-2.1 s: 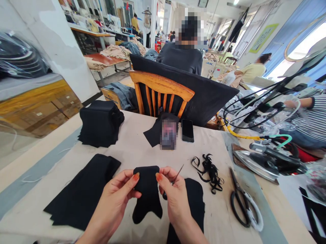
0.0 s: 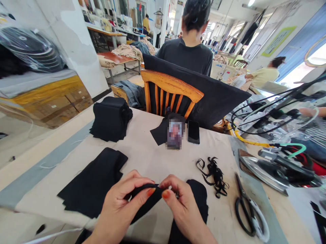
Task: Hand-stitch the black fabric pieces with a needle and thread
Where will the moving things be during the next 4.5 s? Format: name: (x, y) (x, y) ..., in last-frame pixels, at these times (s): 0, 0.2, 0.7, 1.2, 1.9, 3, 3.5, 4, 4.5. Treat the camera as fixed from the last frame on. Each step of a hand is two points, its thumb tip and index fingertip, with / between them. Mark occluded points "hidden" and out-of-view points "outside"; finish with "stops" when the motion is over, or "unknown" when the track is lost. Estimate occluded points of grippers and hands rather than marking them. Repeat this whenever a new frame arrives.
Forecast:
black fabric piece: (146, 199) (148, 199) (143, 199) (144, 197) (143, 200) (144, 202) (150, 200) (150, 200) (154, 199)
needle tool with dark handle: (167, 189) (165, 190) (161, 192) (160, 191) (157, 192) (157, 191) (174, 185) stops
left hand: (151, 188)/(157, 188) (150, 193)/(158, 191) (151, 192)/(159, 192) (152, 191)/(159, 195) (151, 191)/(154, 198) (152, 189)/(156, 199) (152, 185)/(153, 183) (149, 178)/(152, 179) (150, 177)/(152, 173)
right hand: (165, 187)/(160, 195) (172, 185)/(166, 194) (165, 188)/(172, 198) (164, 187)/(177, 196) (158, 186)/(161, 211) (159, 187)/(165, 206) (162, 181)/(162, 185) (157, 184)/(162, 195) (162, 179)/(165, 187)

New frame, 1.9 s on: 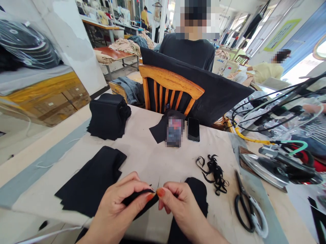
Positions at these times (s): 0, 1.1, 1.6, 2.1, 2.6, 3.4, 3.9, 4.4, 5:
black fabric piece: (141, 201) (143, 203) (149, 201) (149, 201) (153, 199) (142, 198) (141, 199) (140, 202) (140, 209)
needle tool with dark handle: (156, 192) (156, 192) (173, 185) (173, 184) (174, 184) (158, 192) (157, 194) (155, 195) (156, 198)
left hand: (150, 191)/(153, 199) (151, 189)/(155, 200) (150, 186)/(152, 183) (147, 178)/(151, 179) (149, 177)/(151, 173) (149, 193)/(154, 193) (149, 194)/(155, 195) (151, 195)/(155, 204) (150, 196)/(154, 207)
right hand: (157, 186)/(161, 212) (158, 188)/(164, 207) (161, 182)/(161, 185) (156, 184)/(162, 195) (161, 179)/(164, 186) (165, 189)/(164, 195) (162, 189)/(166, 197) (161, 189)/(168, 203) (161, 193)/(168, 204)

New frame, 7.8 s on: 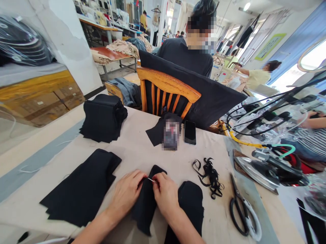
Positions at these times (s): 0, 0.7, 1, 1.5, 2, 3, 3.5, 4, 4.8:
black fabric piece: (147, 200) (145, 201) (142, 201) (149, 206) (154, 202) (145, 190) (144, 196) (141, 195) (30, 209)
needle tool with dark handle: (152, 180) (150, 187) (148, 192) (151, 199) (163, 197) (166, 209) (163, 219) (170, 199) (112, 193)
left hand: (143, 180)/(147, 180) (136, 182)/(144, 180) (136, 177)/(142, 177) (143, 180)/(149, 177) (146, 192)/(158, 182) (148, 192)/(148, 191) (148, 198)/(147, 195) (150, 197)/(149, 199) (50, 186)/(63, 186)
right hand: (157, 182)/(152, 182) (155, 188)/(147, 179) (155, 189)/(144, 180) (155, 192)/(147, 187) (166, 202)/(163, 200) (154, 196)/(155, 204) (157, 201)/(160, 198) (154, 198)/(155, 194) (91, 189)/(94, 193)

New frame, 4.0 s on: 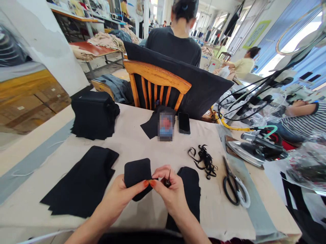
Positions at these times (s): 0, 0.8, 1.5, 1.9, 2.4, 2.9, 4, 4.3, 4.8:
black fabric piece: (139, 176) (43, 194) (77, 188) (73, 189) (80, 189) (84, 182) stops
black fabric piece: (188, 195) (188, 195) (188, 195) (188, 195) (188, 195) (188, 195) (181, 192) (178, 187) (167, 182)
needle tool with dark handle: (168, 180) (111, 182) (108, 165) (103, 166) (113, 167) (186, 167) (205, 183) (198, 181) (179, 187)
left hand: (149, 181)/(148, 183) (48, 181)/(61, 181) (86, 174)/(80, 180) (74, 169)/(73, 170) (106, 167)/(107, 152) (110, 170)/(106, 151) (182, 191)/(185, 197) (175, 190)/(173, 187) (166, 183)/(166, 185)
right hand: (152, 181)/(153, 178) (90, 180)/(94, 184) (108, 169)/(107, 172) (104, 167)/(103, 172) (114, 167)/(114, 170) (178, 168)/(178, 173) (192, 187)/(189, 186) (184, 183)/(184, 186) (174, 183)/(169, 179)

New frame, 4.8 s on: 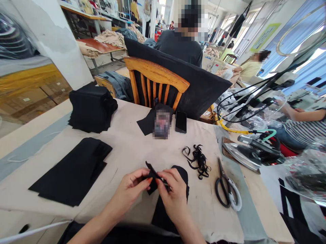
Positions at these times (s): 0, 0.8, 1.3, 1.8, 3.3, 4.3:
black fabric piece: (154, 178) (139, 176) (138, 175) (132, 176) (136, 178) (138, 185)
needle tool with dark handle: (166, 184) hidden hidden hidden (155, 168) (157, 166)
left hand: (152, 179)/(153, 181) (141, 173)/(137, 169) (138, 170)/(138, 168) (135, 169)/(137, 163) (135, 173)/(138, 171) (139, 173)/(140, 167)
right hand: (161, 180)/(157, 176) (150, 182)/(143, 178) (148, 178)/(144, 174) (142, 181)/(134, 177) (143, 167)/(146, 175) (148, 163)/(152, 175)

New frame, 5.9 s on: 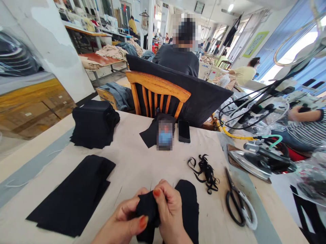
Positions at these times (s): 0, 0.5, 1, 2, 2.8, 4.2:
needle tool with dark handle: hidden hidden (169, 187) (170, 186) (173, 188) (158, 204)
right hand: (157, 189)/(157, 206) (148, 191)/(157, 208) (158, 181)/(156, 185) (151, 192)/(153, 187) (155, 186)/(158, 193) (148, 202)/(146, 207)

